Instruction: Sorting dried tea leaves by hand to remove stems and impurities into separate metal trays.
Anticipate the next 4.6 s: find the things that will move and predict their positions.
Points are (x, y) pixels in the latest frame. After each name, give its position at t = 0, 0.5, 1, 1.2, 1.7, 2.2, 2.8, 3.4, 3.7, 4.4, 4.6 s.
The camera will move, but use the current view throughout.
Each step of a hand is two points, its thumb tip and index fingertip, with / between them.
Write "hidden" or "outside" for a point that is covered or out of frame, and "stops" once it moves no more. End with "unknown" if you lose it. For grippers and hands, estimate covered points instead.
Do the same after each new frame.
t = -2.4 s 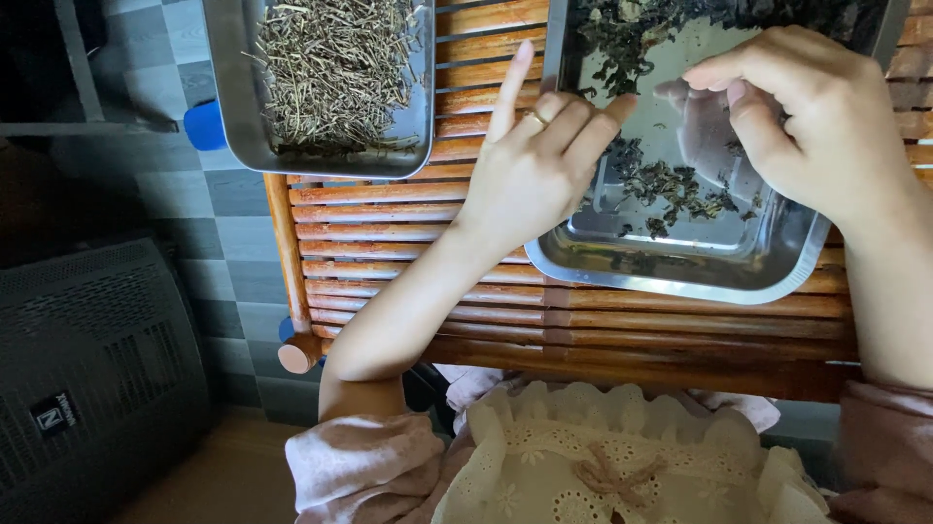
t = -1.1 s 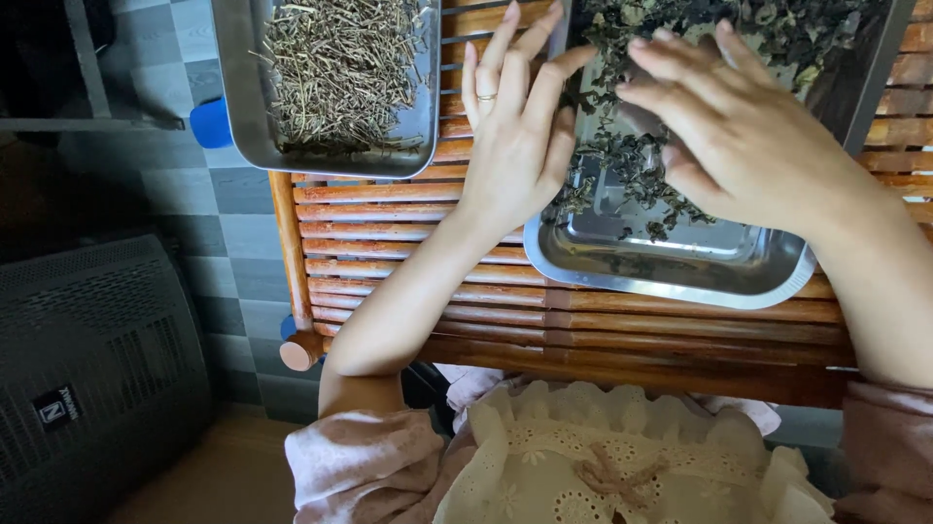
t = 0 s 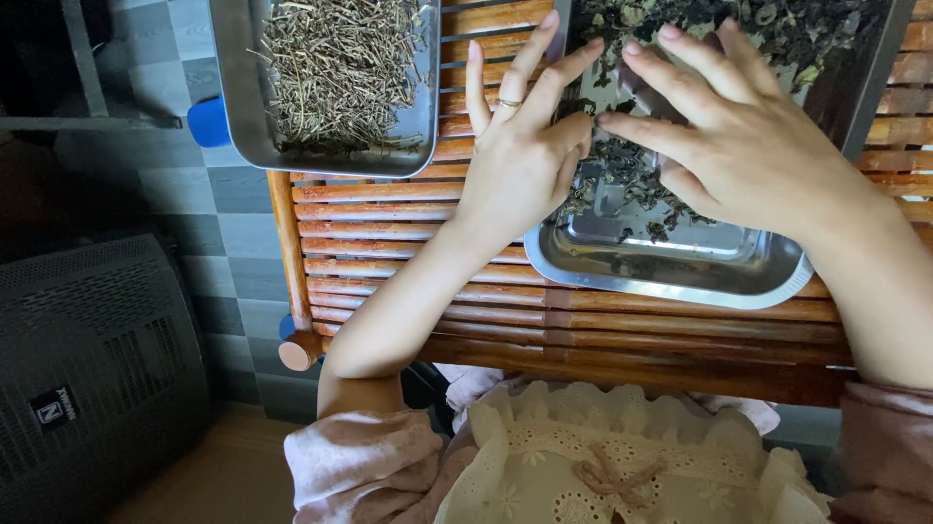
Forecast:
clump of dried tea leaves: (618, 111) (668, 110) (665, 134) (678, 140) (724, 163) (724, 163) hidden hidden hidden hidden hidden
left hand: (579, 123)/(572, 153) (575, 124)/(590, 125) (601, 155)/(577, 186) (602, 150)/(595, 168) (605, 149)/(597, 174) (592, 143)/(617, 149) (594, 139)/(615, 147) (578, 141)/(619, 130) (568, 97)/(588, 56) (511, 108)/(548, 25) (511, 110)/(547, 26)
right hand: (661, 171)/(612, 127) (697, 99)/(680, 88) (701, 116)/(688, 149) (719, 107)/(693, 125) (753, 104)/(710, 105) (731, 140)/(682, 139) (676, 196)/(654, 192) (694, 175)/(673, 171) (708, 182)/(659, 180) (665, 120)/(611, 97) (656, 123)/(604, 111)

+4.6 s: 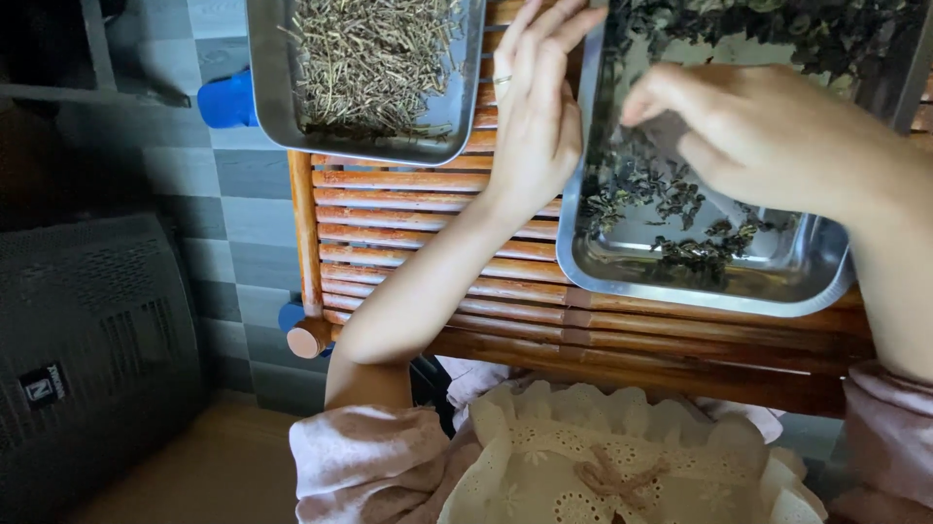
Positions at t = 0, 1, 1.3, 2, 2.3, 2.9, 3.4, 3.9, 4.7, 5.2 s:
left hand: (549, 100)/(599, 15) (627, 145)/(633, 170) (630, 143)/(638, 171) (601, 127)/(607, 155) (593, 126)/(628, 127) (651, 194)/(636, 199) (647, 162)/(649, 163) (648, 150)/(659, 144) (624, 119)/(643, 118) (625, 117)/(644, 118)
right hand: (697, 121)/(644, 107) (748, 129)/(701, 120) (724, 142)/(695, 129) (788, 76)/(760, 44) (796, 75)/(752, 43) (763, 124)/(742, 98) (765, 140)/(747, 114) (784, 113)/(741, 110) (762, 76)/(767, 85) (735, 83)/(761, 76)

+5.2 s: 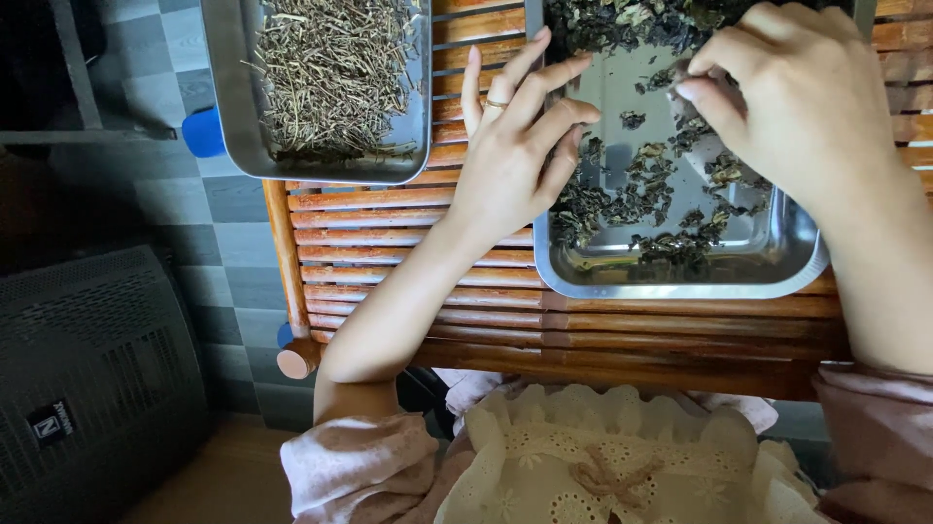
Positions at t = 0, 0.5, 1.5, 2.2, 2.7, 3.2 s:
small dried tea stem: hidden hidden (651, 111) (651, 136) (624, 166) hidden
clump of dried tea leaves: (657, 80) (660, 78) (633, 85) stops
left hand: (574, 126)/(593, 126) (573, 125)/(593, 128) (572, 126)/(593, 129) (616, 147)/(616, 127) (623, 165)/(606, 170) (415, 36)/(405, 24)
right hand: (685, 82)/(709, 74) (689, 83)/(695, 91) (658, 95)/(667, 100) (660, 117)/(670, 130) (633, 170)/(626, 169) (657, 139)/(621, 114)

